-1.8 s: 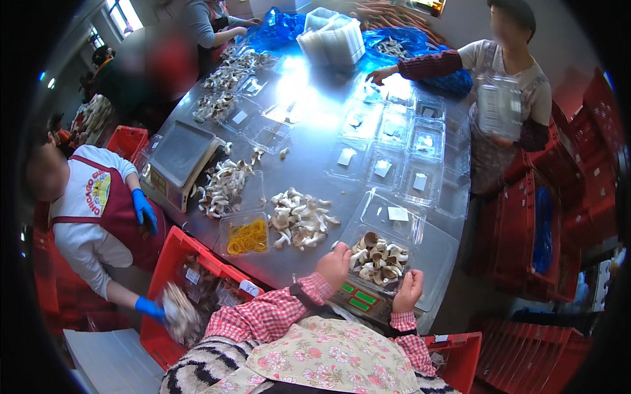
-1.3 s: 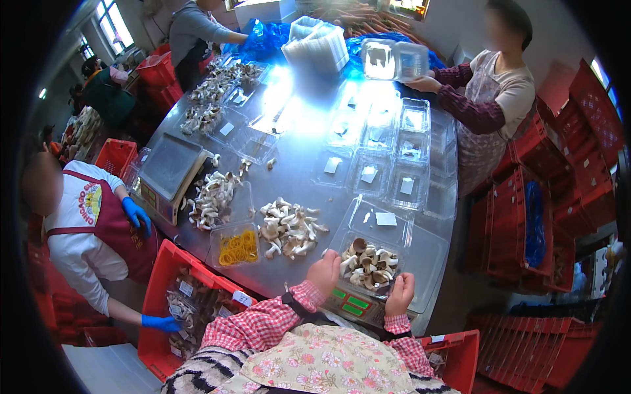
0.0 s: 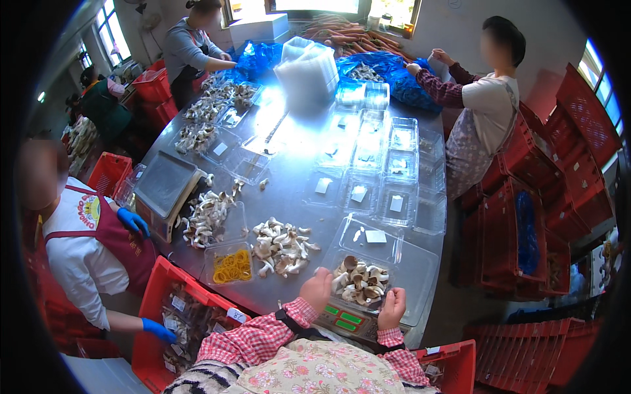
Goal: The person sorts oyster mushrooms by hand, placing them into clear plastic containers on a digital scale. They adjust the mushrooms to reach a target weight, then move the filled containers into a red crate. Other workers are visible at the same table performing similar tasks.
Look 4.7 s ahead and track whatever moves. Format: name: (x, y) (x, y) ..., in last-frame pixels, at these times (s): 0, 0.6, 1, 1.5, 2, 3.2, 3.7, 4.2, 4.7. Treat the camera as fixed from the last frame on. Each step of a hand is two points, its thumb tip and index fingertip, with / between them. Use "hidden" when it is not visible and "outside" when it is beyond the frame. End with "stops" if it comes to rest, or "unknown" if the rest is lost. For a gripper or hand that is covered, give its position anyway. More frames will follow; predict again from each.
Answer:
right hand: (391, 292)/(388, 295) (391, 292)/(387, 294) (390, 292)/(387, 295) (391, 291)/(387, 294) (390, 292)/(387, 294) (400, 286)/(396, 287) (403, 287)/(401, 286) (394, 286)/(392, 287) (385, 290)/(384, 292)

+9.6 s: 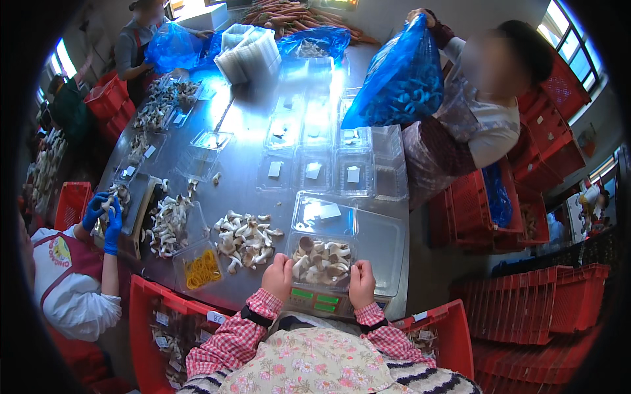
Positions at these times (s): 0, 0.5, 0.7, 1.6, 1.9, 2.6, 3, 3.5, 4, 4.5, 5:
clear plastic clamshell container: (322, 252) (322, 252) (322, 252) (322, 252) (322, 252) (322, 252) (322, 252) (219, 179) (228, 192) stops
left hand: (290, 261)/(287, 262) (291, 261)/(287, 262) (291, 260)/(287, 261) (293, 261)/(288, 262) (292, 261)/(288, 262) (292, 261)/(288, 262) (289, 261)/(283, 263) (206, 200)/(204, 204) (267, 207)/(262, 206) (315, 180)/(317, 190) (307, 185)/(315, 198)
right hand: (354, 266)/(354, 267) (355, 266)/(355, 266) (355, 266)/(355, 267) (355, 266)/(355, 265) (356, 266)/(355, 265) (357, 265)/(355, 266) (354, 260)/(354, 259) (343, 264)/(345, 256) (361, 247)/(361, 244) (371, 191)/(371, 191) (346, 159)/(353, 153)

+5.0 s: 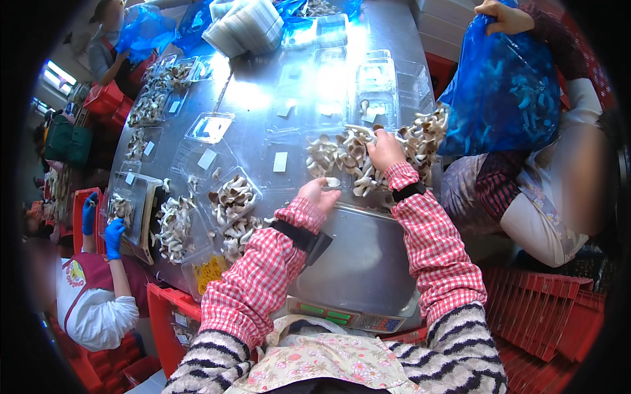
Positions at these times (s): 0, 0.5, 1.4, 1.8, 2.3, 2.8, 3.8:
blue plastic bag of mushrooms: (500, 94) (500, 94) (500, 94) (445, 60) (430, 61) (423, 41) (358, 162)
left hand: (322, 176)/(332, 188) (329, 178)/(340, 189) (334, 177)/(342, 186) (335, 180)/(342, 180) (325, 186)/(332, 186) (319, 189)/(325, 188) (307, 169)/(312, 172)
right hand: (368, 144)/(377, 135) (354, 156)/(351, 142) (384, 156)/(389, 152) (407, 110)/(415, 108) (397, 120)/(400, 111) (395, 90)/(390, 85) (360, 132)/(359, 135)

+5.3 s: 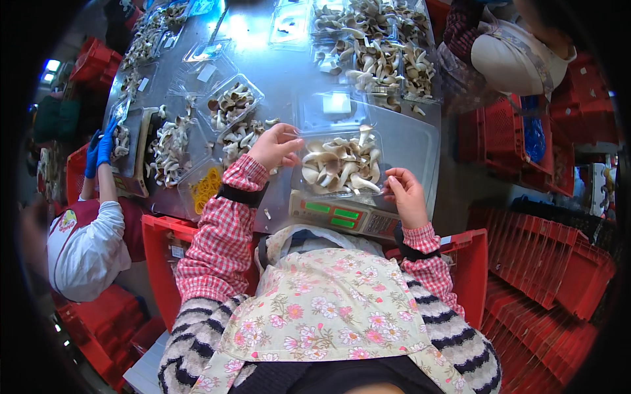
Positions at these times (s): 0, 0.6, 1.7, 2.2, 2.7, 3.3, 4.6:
clear plastic clamshell container: (340, 153) (340, 153) (340, 153) (340, 153) (340, 153) (340, 153) (353, 156)
left hand: (300, 141)/(298, 134) (287, 166)/(290, 165) (300, 181)/(296, 180) (292, 176)/(291, 175) (276, 174)/(277, 173) (299, 179)/(298, 179) (311, 181)/(308, 178)
right hand: (391, 176)/(386, 174) (352, 167)/(357, 165) (380, 180)/(381, 176) (391, 177)/(393, 172) (386, 152)/(390, 146) (392, 163)/(391, 161) (388, 192)/(389, 185)

